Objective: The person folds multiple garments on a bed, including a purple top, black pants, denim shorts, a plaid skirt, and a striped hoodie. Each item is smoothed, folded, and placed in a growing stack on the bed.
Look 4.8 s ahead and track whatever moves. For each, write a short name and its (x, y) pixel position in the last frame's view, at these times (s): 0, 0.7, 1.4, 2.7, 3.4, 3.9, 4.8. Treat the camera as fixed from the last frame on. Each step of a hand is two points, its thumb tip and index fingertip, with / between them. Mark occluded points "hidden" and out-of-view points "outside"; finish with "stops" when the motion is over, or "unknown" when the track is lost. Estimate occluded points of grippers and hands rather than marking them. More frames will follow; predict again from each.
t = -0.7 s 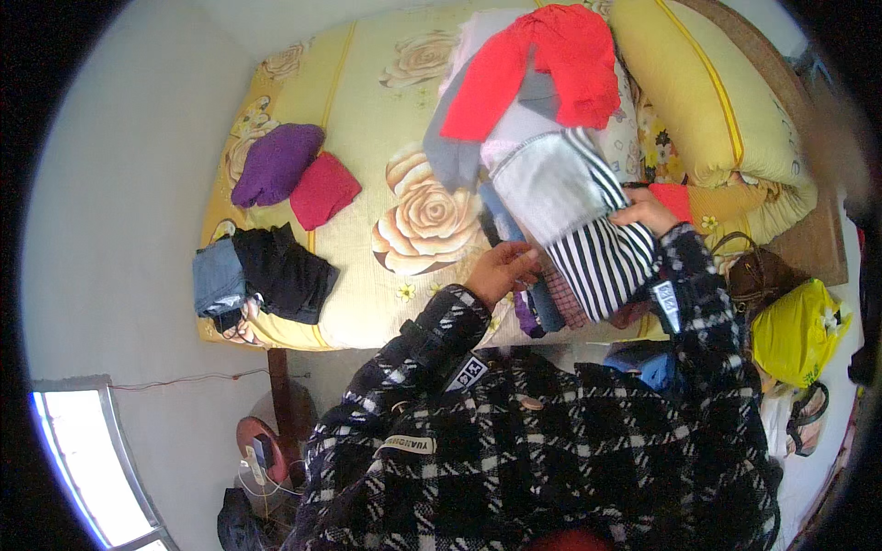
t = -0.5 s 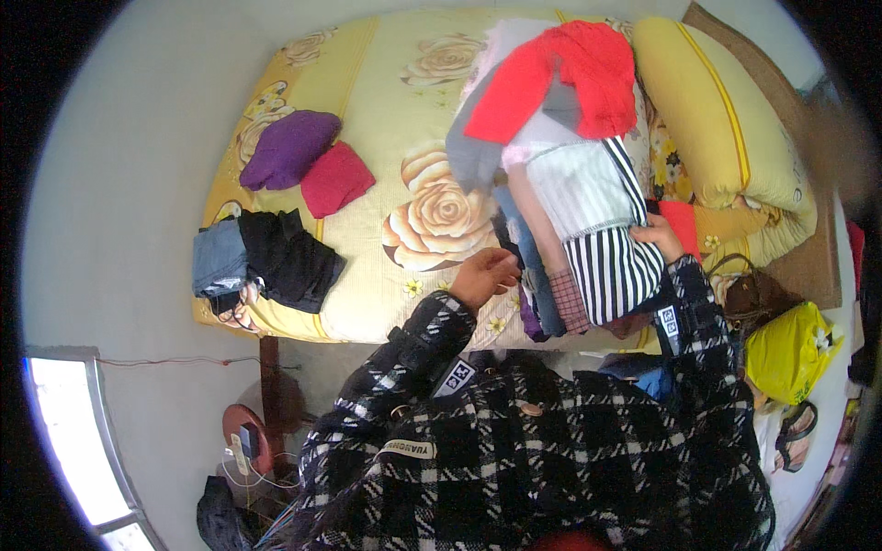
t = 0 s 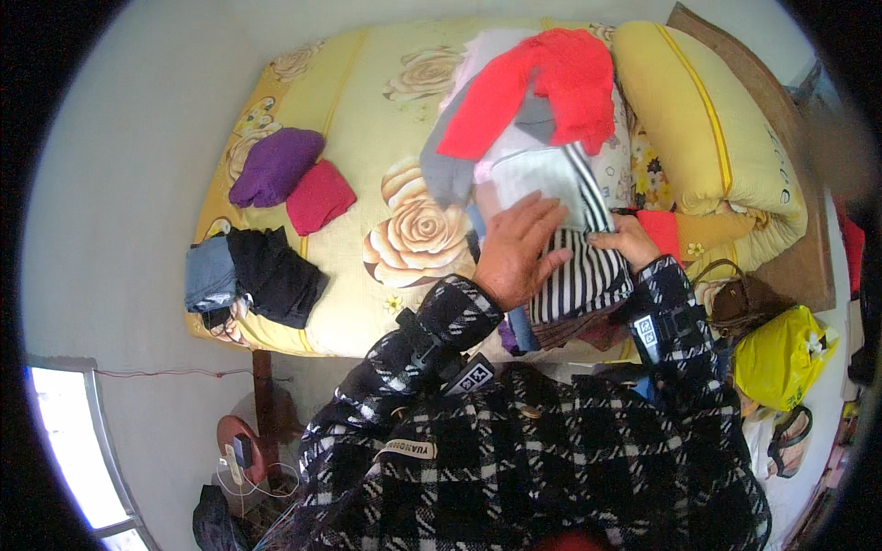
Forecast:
black and white striped folded hoodie: (562, 234) (575, 210) (577, 201) (563, 209) (571, 202) (582, 203) (562, 213)
left hand: (560, 253)/(557, 207) (580, 265)/(578, 218) (564, 260)/(560, 204) (538, 230)/(518, 218) (547, 222)/(506, 196) (558, 246)/(558, 216) (519, 215)/(513, 190)
right hand: (593, 239)/(588, 232) (570, 236)/(572, 191) (566, 235)/(568, 197) (579, 241)/(583, 208) (572, 229)/(569, 210) (564, 230)/(567, 208) (584, 217)/(583, 204)

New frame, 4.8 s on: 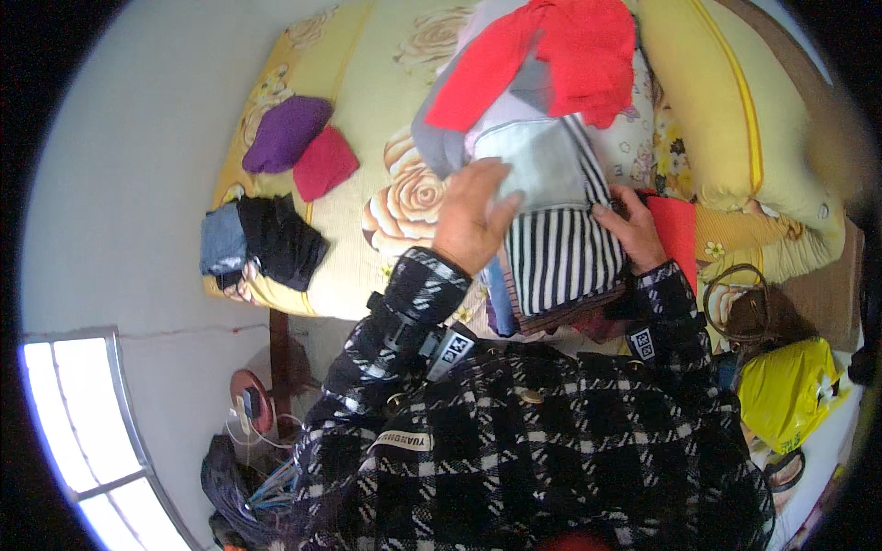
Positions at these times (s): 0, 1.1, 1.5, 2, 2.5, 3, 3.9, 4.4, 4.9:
black and white striped folded hoodie: (551, 212) hidden hidden hidden (401, 136) (401, 136) (401, 136) hidden hidden
left hand: (511, 204)/(504, 173) (315, 375)/(319, 376) (314, 388)/(322, 388) (300, 364)/(309, 367) (301, 361)/(310, 363) (302, 374)/(308, 374) (311, 375)/(318, 376) (346, 418)/(354, 417) (400, 454)/(408, 456)
right hand: (597, 208)/(600, 190) (433, 218)/(429, 205) (397, 171)/(397, 160) (406, 136)/(412, 127) (438, 128)/(448, 120) (481, 110)/(491, 106) (407, 96)/(402, 87) (301, 237)/(295, 239) (263, 353)/(257, 346)

